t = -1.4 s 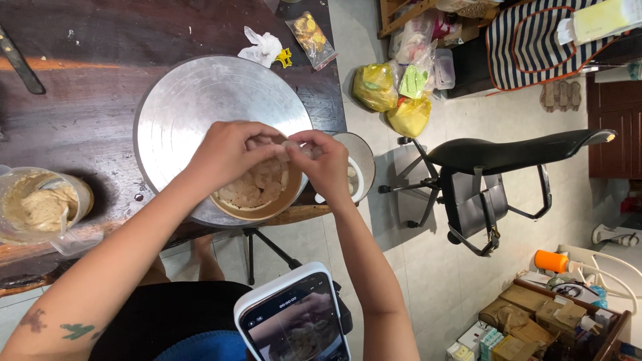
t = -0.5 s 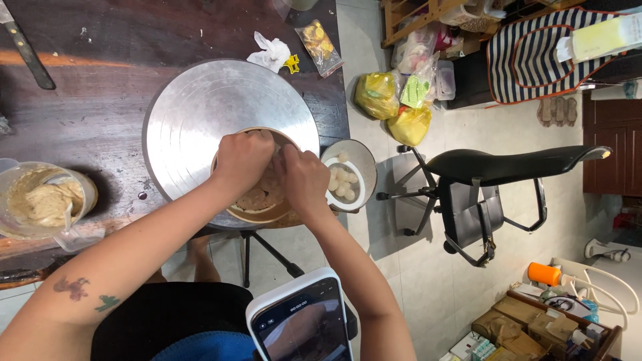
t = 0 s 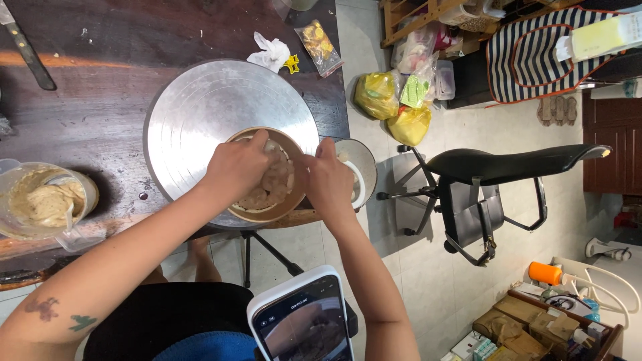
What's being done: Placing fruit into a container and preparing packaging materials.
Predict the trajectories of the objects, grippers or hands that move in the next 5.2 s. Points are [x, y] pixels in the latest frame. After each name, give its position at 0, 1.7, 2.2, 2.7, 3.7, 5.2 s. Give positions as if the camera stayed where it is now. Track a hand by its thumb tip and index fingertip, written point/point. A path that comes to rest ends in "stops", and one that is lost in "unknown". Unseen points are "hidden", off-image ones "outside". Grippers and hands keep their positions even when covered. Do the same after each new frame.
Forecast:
peeled longan fruit: hidden [333, 186] [249, 176] [248, 173] [205, 170] hidden
left hand: [260, 163]/[270, 159] outside/[207, 337] [251, 188]/[246, 161] [238, 182]/[239, 165] [202, 176]/[202, 163] [261, 161]/[253, 149]
right hand: [297, 165]/[298, 159] [328, 188]/[330, 181] [259, 181]/[262, 166] [257, 176]/[258, 165] [235, 187]/[237, 180] [272, 161]/[274, 143]

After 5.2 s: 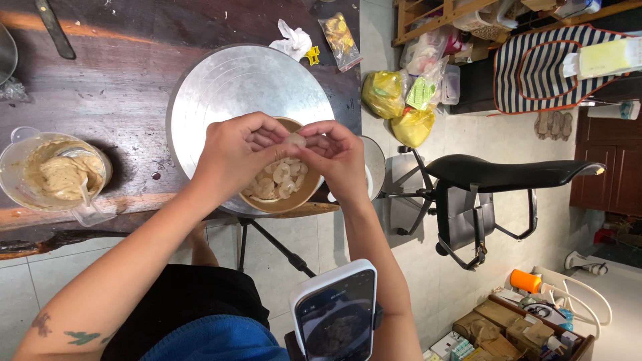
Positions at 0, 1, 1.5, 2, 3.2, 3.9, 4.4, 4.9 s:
peeled longan fruit: [294, 142] [294, 168] hidden hidden hidden hidden hidden hidden
peeled longan fruit: hidden hidden hidden [363, 175] [335, 154] [287, 144] hidden hidden
left hand: [294, 150]/[286, 137] [283, 172]/[287, 165] [274, 181]/[273, 168] [250, 177]/[247, 162] [279, 174]/[282, 164] [264, 156]/[265, 157] [262, 145]/[265, 143] [258, 159]/[259, 156]
right hand: [300, 150]/[305, 133] [287, 196]/[291, 190] [294, 186]/[298, 177] [369, 176]/[373, 172] [341, 165]/[342, 159] [302, 185]/[295, 182] [311, 171]/[307, 164] [305, 159]/[297, 150]

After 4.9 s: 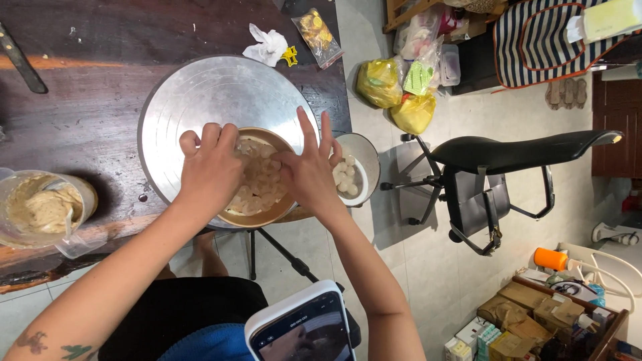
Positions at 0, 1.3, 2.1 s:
left hand: [237, 174]/[237, 170] [150, 267]/[143, 257] [173, 343]/[169, 328]
right hand: [285, 168]/[275, 160] [390, 195]/[393, 186] [392, 301]/[395, 292]

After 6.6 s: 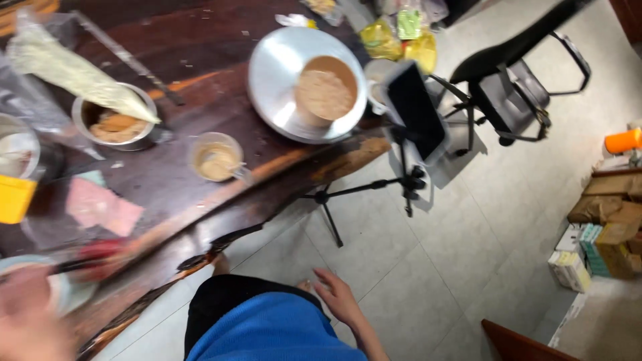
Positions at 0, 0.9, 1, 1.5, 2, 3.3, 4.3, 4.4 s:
red-handled scissors: hidden [496, 288] [520, 272] [572, 204] [587, 55] outside outside outside
right hand: [316, 289]/[318, 270] [495, 299]/[489, 292] [514, 281]/[509, 275] [564, 195]/[562, 200] [594, 44]/[577, 48] outside outside outside

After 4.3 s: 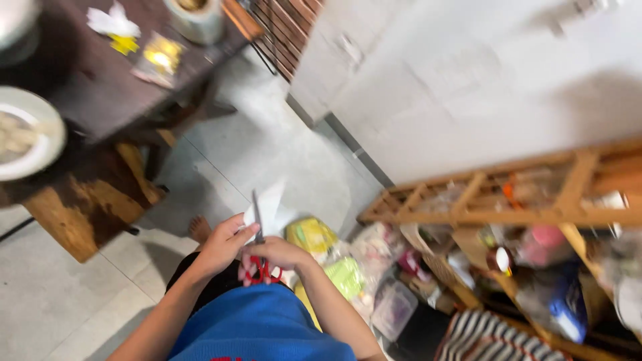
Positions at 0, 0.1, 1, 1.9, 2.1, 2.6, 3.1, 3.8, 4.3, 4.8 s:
red-handled scissors: [260, 246] [218, 212] outside outside outside outside outside outside outside outside
white tissue sheet: [263, 209] [227, 182] [127, 44] [114, 65] stops
roll of clear plastic film: [196, 15] [196, 15] [196, 15] outside outside outside outside outside outside outside
left hand: [255, 224]/[261, 230] [209, 187]/[212, 193] [146, 46]/[111, 32] outside/[174, 2] outside outside outside outside outside outside
right hand: [245, 247]/[247, 263] [204, 225]/[210, 243] outside outside outside outside outside outside outside outside

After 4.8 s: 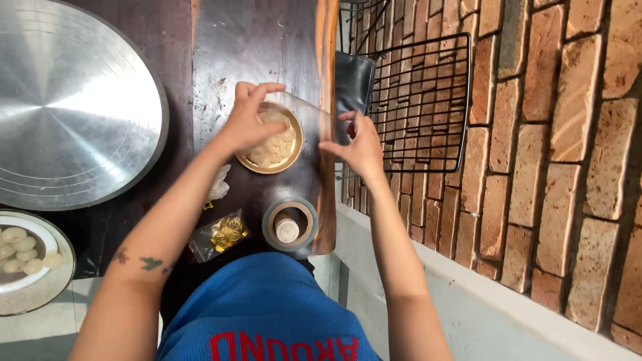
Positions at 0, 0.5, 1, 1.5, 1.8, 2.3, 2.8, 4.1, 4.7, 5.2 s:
brown paper bowl of fruit: [269, 138] [269, 138] [267, 141] [276, 131] [281, 127] [284, 127] stops
red-handled scissors: [350, 128] [327, 136] [321, 140] [324, 148] [323, 144] [326, 144] [332, 142] [331, 144] [333, 139] [330, 147]
left hand: [284, 131]/[281, 87] [249, 108]/[242, 105] [242, 140]/[240, 136] [258, 149]/[250, 146] [272, 151]/[259, 148] [294, 164]/[264, 150] [300, 155]/[276, 153] [289, 150]/[288, 149] [295, 158]/[296, 155] [306, 158]/[285, 156]
right hand: [323, 146]/[341, 119] [319, 145]/[325, 143] [309, 151]/[316, 152] [313, 149]/[317, 152] [312, 145]/[312, 149] [315, 143]/[316, 146] [318, 142]/[322, 143] [320, 142]/[321, 146] [321, 139]/[321, 139] [320, 146]/[320, 148]

